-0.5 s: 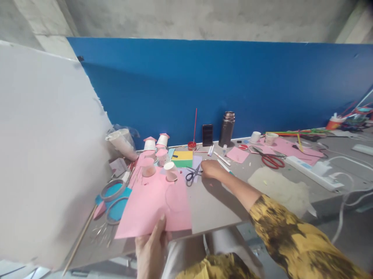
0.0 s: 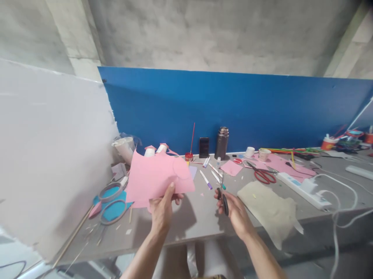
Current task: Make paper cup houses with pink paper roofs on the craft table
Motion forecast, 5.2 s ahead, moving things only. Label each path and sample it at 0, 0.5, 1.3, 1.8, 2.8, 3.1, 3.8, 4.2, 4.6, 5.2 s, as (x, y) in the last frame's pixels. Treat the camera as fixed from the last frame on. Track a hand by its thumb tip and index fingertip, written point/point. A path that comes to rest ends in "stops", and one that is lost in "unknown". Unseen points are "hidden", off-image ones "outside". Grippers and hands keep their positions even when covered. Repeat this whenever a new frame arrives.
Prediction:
pink paper sheet with traced circle: (157, 177) (172, 166) (172, 180) (173, 181) (172, 180) (171, 181) (172, 182) (171, 182) (172, 183) (177, 184)
black-handled scissors: (222, 197) (220, 197) (201, 191) (201, 190) (199, 193) (200, 196) (200, 197) (200, 198) (201, 197) (203, 196)
left hand: (175, 182)/(177, 191) (176, 174)/(175, 177) (170, 187)/(169, 195) (171, 189)/(170, 196) (167, 185)/(165, 193) (166, 185)/(163, 196) (165, 186)/(160, 196) (165, 185)/(161, 188) (166, 186)/(162, 190) (173, 186)/(169, 191)
right hand: (221, 192)/(214, 193) (220, 201)/(209, 202) (202, 195)/(196, 205) (202, 194)/(198, 205) (198, 202)/(200, 214) (198, 204)/(200, 216) (198, 207)/(201, 217) (197, 209)/(203, 218) (198, 210)/(204, 218) (206, 201)/(200, 213)

